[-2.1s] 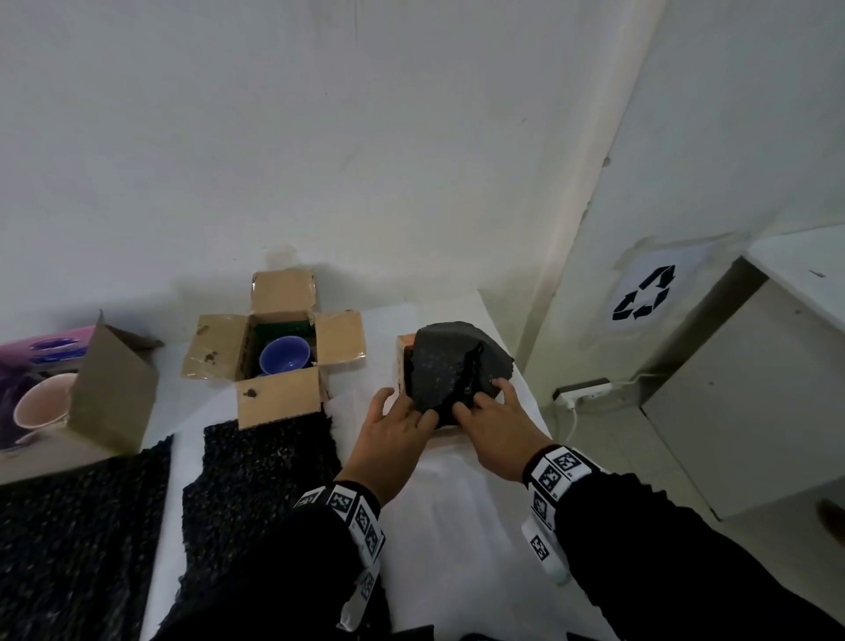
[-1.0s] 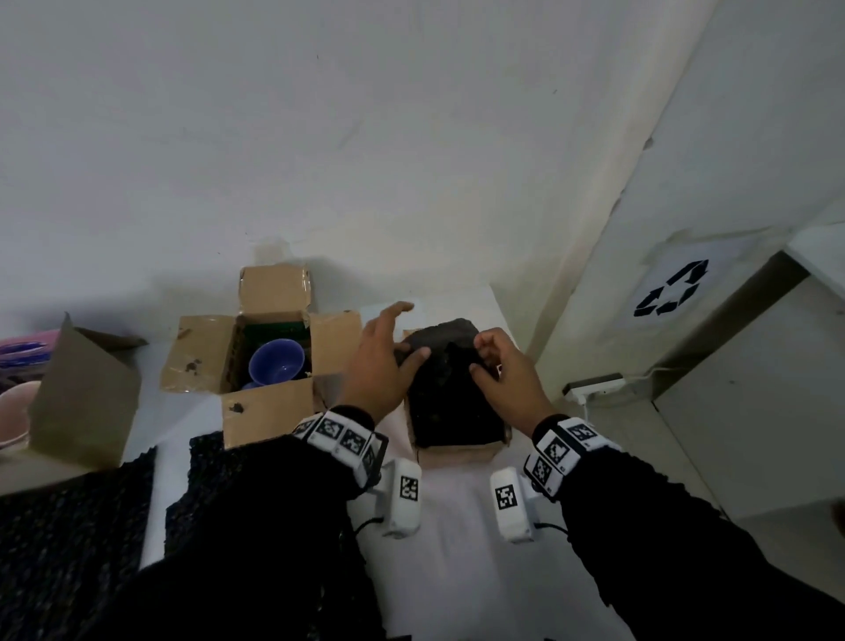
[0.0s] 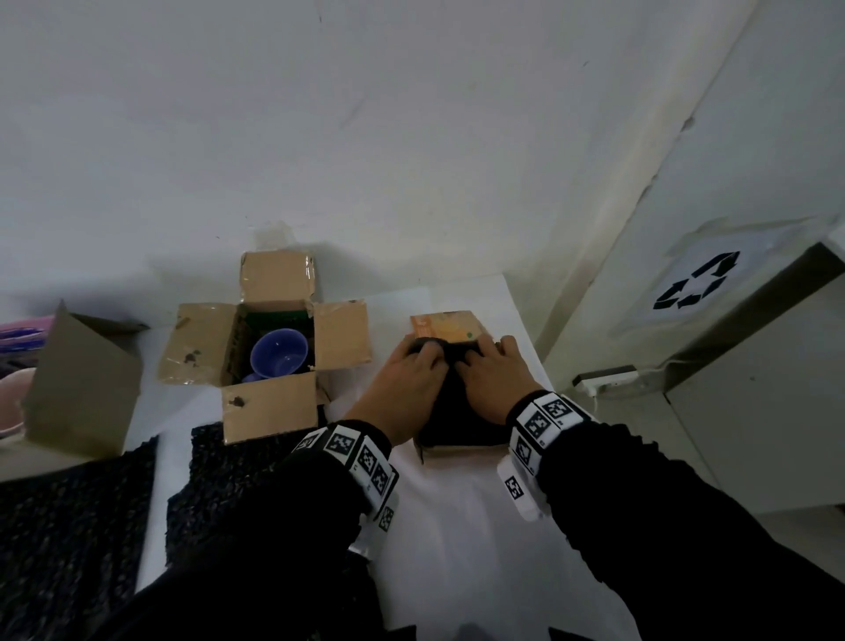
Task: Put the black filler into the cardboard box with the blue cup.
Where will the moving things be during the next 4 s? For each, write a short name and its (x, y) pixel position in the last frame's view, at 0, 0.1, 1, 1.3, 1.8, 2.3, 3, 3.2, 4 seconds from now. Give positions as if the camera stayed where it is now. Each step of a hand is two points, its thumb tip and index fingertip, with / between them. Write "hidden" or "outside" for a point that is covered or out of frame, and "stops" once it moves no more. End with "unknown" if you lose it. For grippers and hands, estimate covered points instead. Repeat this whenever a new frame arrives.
left hand: (438, 386)/(440, 378) (434, 380)/(438, 353) (424, 384)/(426, 378) (421, 376)/(423, 376) (431, 424)/(415, 387) (418, 398)/(418, 377) (411, 467)/(426, 454) (408, 465)/(421, 455) (435, 411)/(426, 382)
right hand: (465, 372)/(462, 369) (469, 376)/(464, 372) (468, 379)/(464, 371) (471, 392)/(469, 389) (480, 427)/(473, 374) (488, 411)/(465, 368) (465, 463)/(474, 464) (445, 462)/(444, 414) (468, 450)/(473, 392)

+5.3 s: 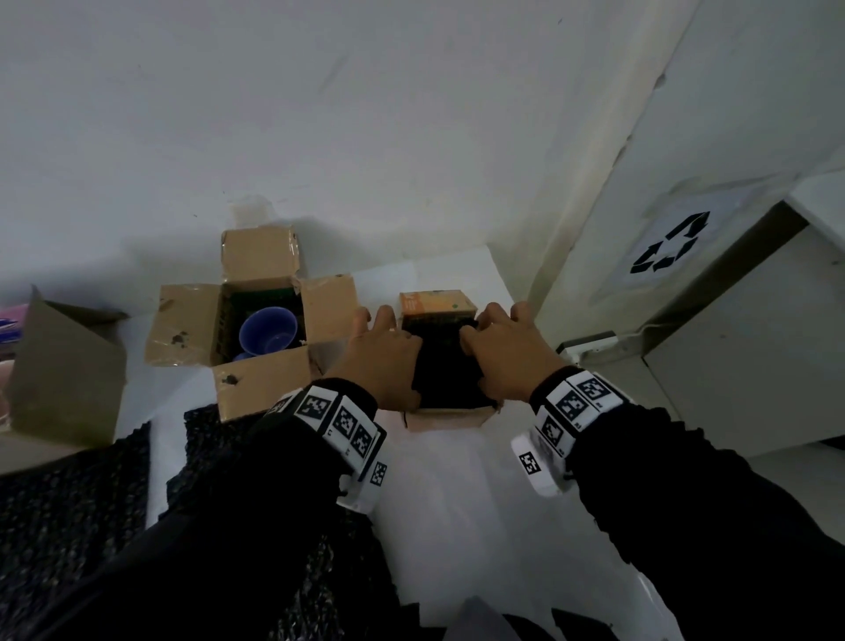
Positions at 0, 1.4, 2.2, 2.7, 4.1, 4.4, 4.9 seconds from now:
small brown cardboard box: (445, 363) (445, 357) (447, 374) (450, 372) (458, 362) (457, 359) (453, 330)
left hand: (417, 393)/(408, 361) (426, 405)/(409, 366) (379, 326)/(412, 354) (423, 392)/(414, 405) (477, 419)/(440, 368) (459, 417)/(436, 360) (430, 386)/(407, 326)
right hand: (484, 380)/(475, 349) (465, 295)/(482, 292) (500, 357)/(474, 335) (480, 362)/(499, 377) (480, 408)/(520, 377) (493, 406)/(518, 377) (473, 371)/(508, 347)

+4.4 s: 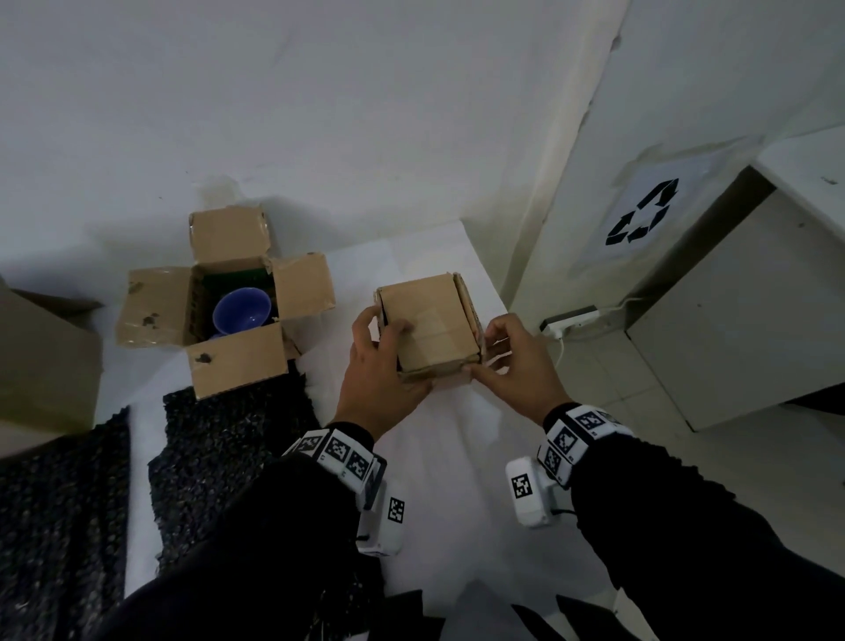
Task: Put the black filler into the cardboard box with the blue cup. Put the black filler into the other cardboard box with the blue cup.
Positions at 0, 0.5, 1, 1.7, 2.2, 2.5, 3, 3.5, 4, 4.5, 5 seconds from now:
small brown cardboard box: (429, 329) (425, 302) stops
cardboard box with four taped flaps: (235, 307) (235, 307) (235, 307) (235, 307) (235, 307) (235, 307) (235, 307) (235, 307) (235, 307) (235, 307) (240, 336)
small black filler piece: hidden hidden hidden (237, 497) (216, 417) (231, 419) (308, 395) (267, 358) (249, 259) (233, 276) (235, 303)
black bubble wrap piece: hidden hidden hidden hidden (52, 579) (52, 579) (25, 595) outside outside (30, 271) (11, 284)
left hand: (433, 385)/(408, 330) (404, 357)/(378, 299) (387, 368)/(378, 336) (222, 563)/(213, 479) (167, 449)/(156, 450) (240, 548)/(247, 476) (230, 514)/(233, 484) (104, 396)/(136, 388) (138, 309)/(131, 258) (185, 318)/(177, 301) (182, 316)/(180, 298)
right hand: (465, 372)/(487, 343) (445, 340)/(478, 315) (463, 344)/(485, 308) (258, 540)/(267, 512) (280, 418)/(260, 407) (253, 421)/(276, 426) (309, 416)/(306, 395) (270, 347)/(264, 355) (269, 274)/(262, 267) (243, 286)/(252, 287) (265, 308)/(249, 295)

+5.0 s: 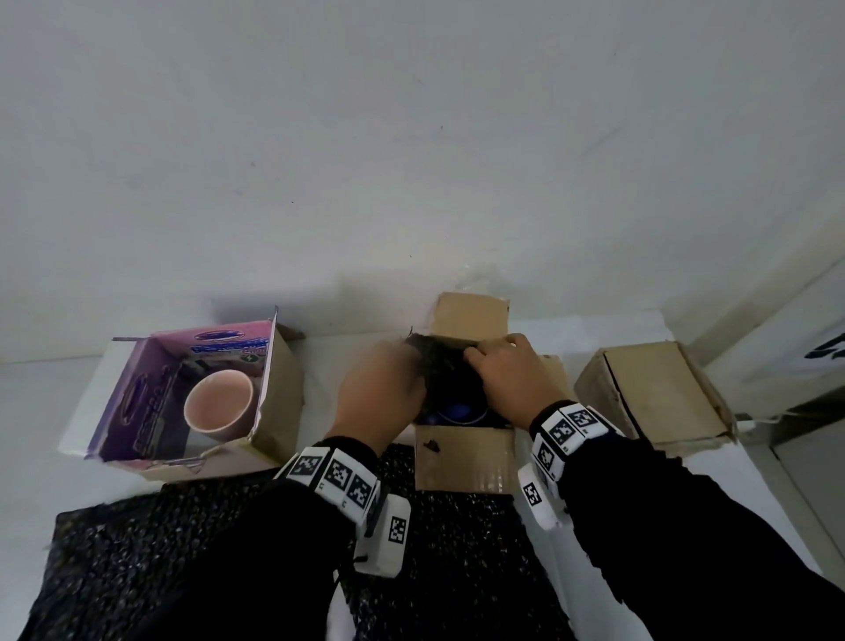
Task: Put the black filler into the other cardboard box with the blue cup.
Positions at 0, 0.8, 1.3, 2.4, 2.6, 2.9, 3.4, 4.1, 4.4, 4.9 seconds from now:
cardboard box with four taped flaps: (462, 403) (466, 402) (466, 398) (463, 392) (463, 385) (461, 398) stops
black bubble wrap piece: (433, 365) (451, 353) (457, 361) hidden hidden hidden hidden hidden hidden hidden
folded black filler piece: hidden hidden hidden hidden hidden hidden (446, 542) (448, 553) (452, 507) (477, 395)
left hand: (422, 375)/(417, 355) (438, 377)/(429, 380) (433, 380)/(419, 385) (457, 456)/(419, 429) (450, 448)/(422, 427) (437, 462)/(436, 437) (407, 609)/(435, 512) (434, 578)/(421, 514) (395, 509)/(403, 496) (432, 395)/(445, 376)
right hand: (487, 378)/(468, 360) (480, 366)/(473, 360) (471, 379)/(462, 357) (463, 383)/(447, 353) (468, 382)/(446, 341) (482, 441)/(474, 424) (466, 596)/(462, 578) (440, 617)/(458, 535) (508, 527)/(482, 498) (531, 392)/(503, 373)

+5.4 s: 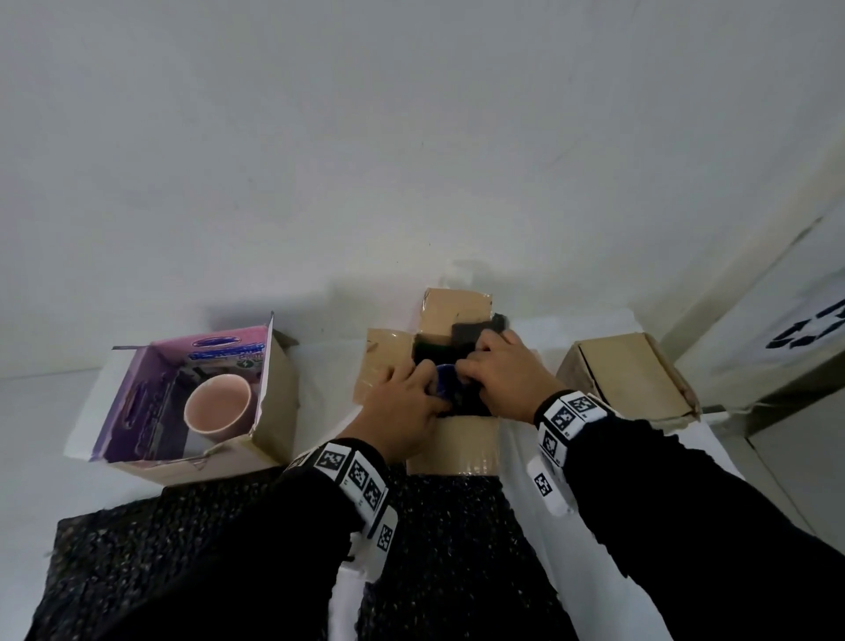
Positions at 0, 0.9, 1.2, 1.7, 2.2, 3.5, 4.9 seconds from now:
blue cup: (446, 381) (446, 386) (449, 385) (454, 383) (454, 383) (452, 397) (452, 397)
folded black filler piece: (470, 346) (474, 392) hidden hidden hidden hidden hidden
black bubble wrap strip: hidden hidden hidden hidden hidden (455, 494) (471, 425)
left hand: (442, 410)/(452, 407) (457, 435)/(447, 425) (475, 430)/(443, 416) (462, 424)/(454, 401) (465, 429)/(454, 413) (414, 481)/(437, 426) (414, 419)/(416, 411)
right hand: (484, 391)/(472, 385) (490, 388)/(480, 376) (483, 386)/(486, 387) (482, 390)/(490, 391) (484, 392)/(492, 400) (453, 551)/(492, 506) (515, 434)/(501, 425)

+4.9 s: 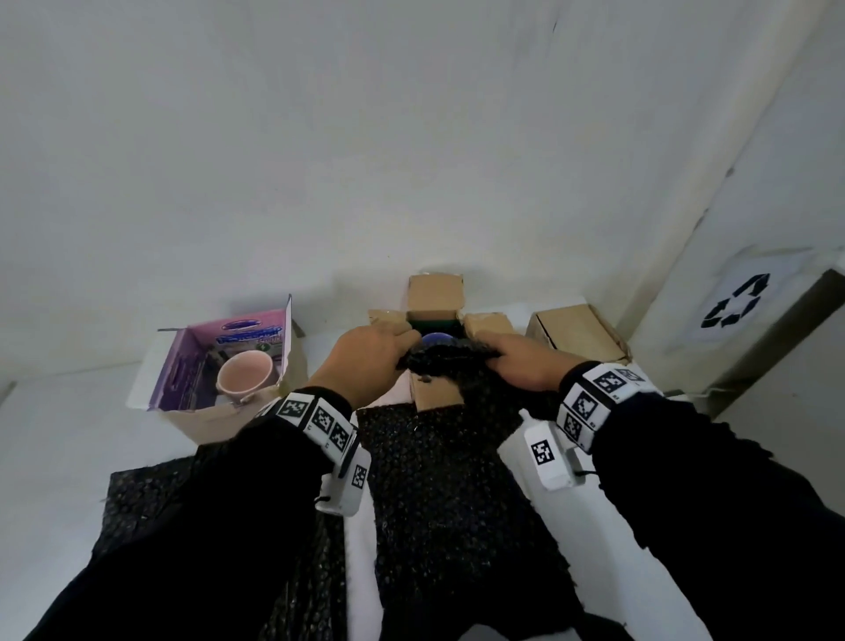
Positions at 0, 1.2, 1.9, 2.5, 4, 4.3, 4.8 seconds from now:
blue cup: (436, 341) hidden hidden hidden hidden (432, 359) (434, 355)
black bubble wrap strip: (452, 361) (417, 339) (412, 351) (410, 354) (419, 352) (417, 341) (423, 336)
left hand: (408, 351)/(409, 348) (410, 370)/(409, 373) (382, 365)/(392, 342) (389, 352)/(389, 345) (400, 364)/(400, 366) (399, 373)/(398, 363) (396, 349)/(394, 351)
right hand: (484, 362)/(474, 359) (426, 345)/(416, 342) (424, 346)/(414, 334) (420, 356)/(403, 351) (432, 350)/(410, 345) (452, 352)/(436, 349) (456, 363)/(439, 358)

